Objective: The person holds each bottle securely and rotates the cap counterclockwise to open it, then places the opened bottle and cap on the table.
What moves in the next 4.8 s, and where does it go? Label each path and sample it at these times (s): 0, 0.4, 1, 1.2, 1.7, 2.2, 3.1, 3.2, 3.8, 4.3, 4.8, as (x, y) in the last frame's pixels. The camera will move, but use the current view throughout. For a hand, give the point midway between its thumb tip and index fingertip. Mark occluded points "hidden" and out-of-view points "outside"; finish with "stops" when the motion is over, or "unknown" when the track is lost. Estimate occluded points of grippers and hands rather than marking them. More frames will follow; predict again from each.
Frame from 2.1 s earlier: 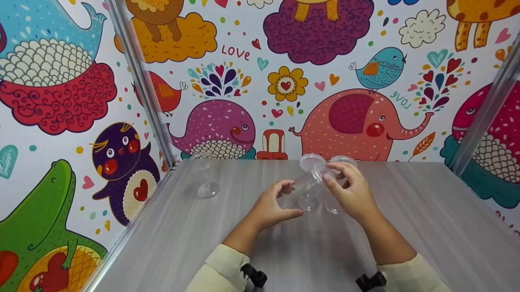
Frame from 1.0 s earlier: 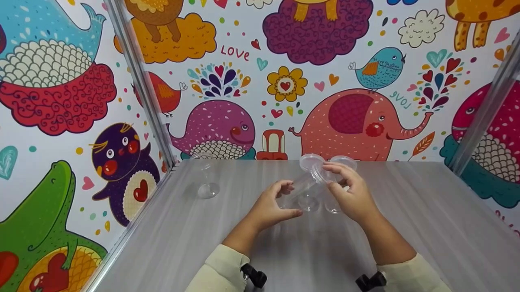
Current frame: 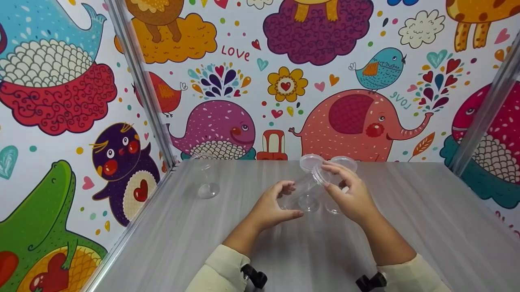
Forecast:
clear plastic bottle: (301, 190) (301, 190) (302, 189) (302, 190) (301, 190) (302, 190) (277, 176) (271, 174) (235, 171) (233, 174) (232, 175)
clear plastic screw cap: (325, 174) (326, 174) (326, 174) (326, 174) (325, 173) (327, 175) (348, 161) (356, 160) (375, 170) (379, 183) (380, 193)
left hand: (299, 202) (300, 202) (300, 201) (300, 202) (299, 201) (300, 203) (277, 186) (271, 183) (237, 182) (233, 185) (230, 185)
right hand: (322, 180) (323, 181) (324, 175) (323, 178) (323, 178) (323, 176) (350, 162) (358, 160) (382, 165) (384, 182) (388, 196)

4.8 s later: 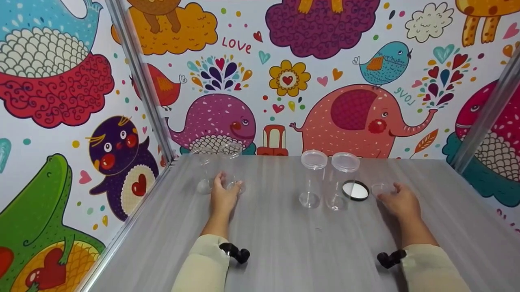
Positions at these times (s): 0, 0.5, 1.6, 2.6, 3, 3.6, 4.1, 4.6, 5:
clear plastic bottle: (312, 182) (312, 182) (312, 182) (312, 182) (312, 182) (312, 183) (300, 181) (298, 181) (305, 182)
left hand: (230, 180) (226, 180) (230, 179) (280, 188) (304, 191) (310, 193) (299, 191) (294, 190) (299, 194)
right hand: (389, 193) (388, 195) (388, 180) (378, 164) (375, 163) (370, 161) (364, 158) (353, 158) (340, 162)

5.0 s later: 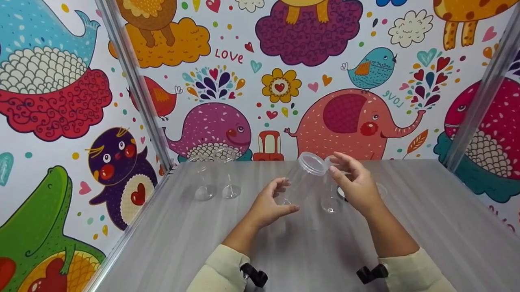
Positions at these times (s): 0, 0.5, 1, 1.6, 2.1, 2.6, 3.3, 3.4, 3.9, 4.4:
clear plastic screw cap: (313, 164) (325, 169) stops
right hand: (331, 164) (323, 171) stops

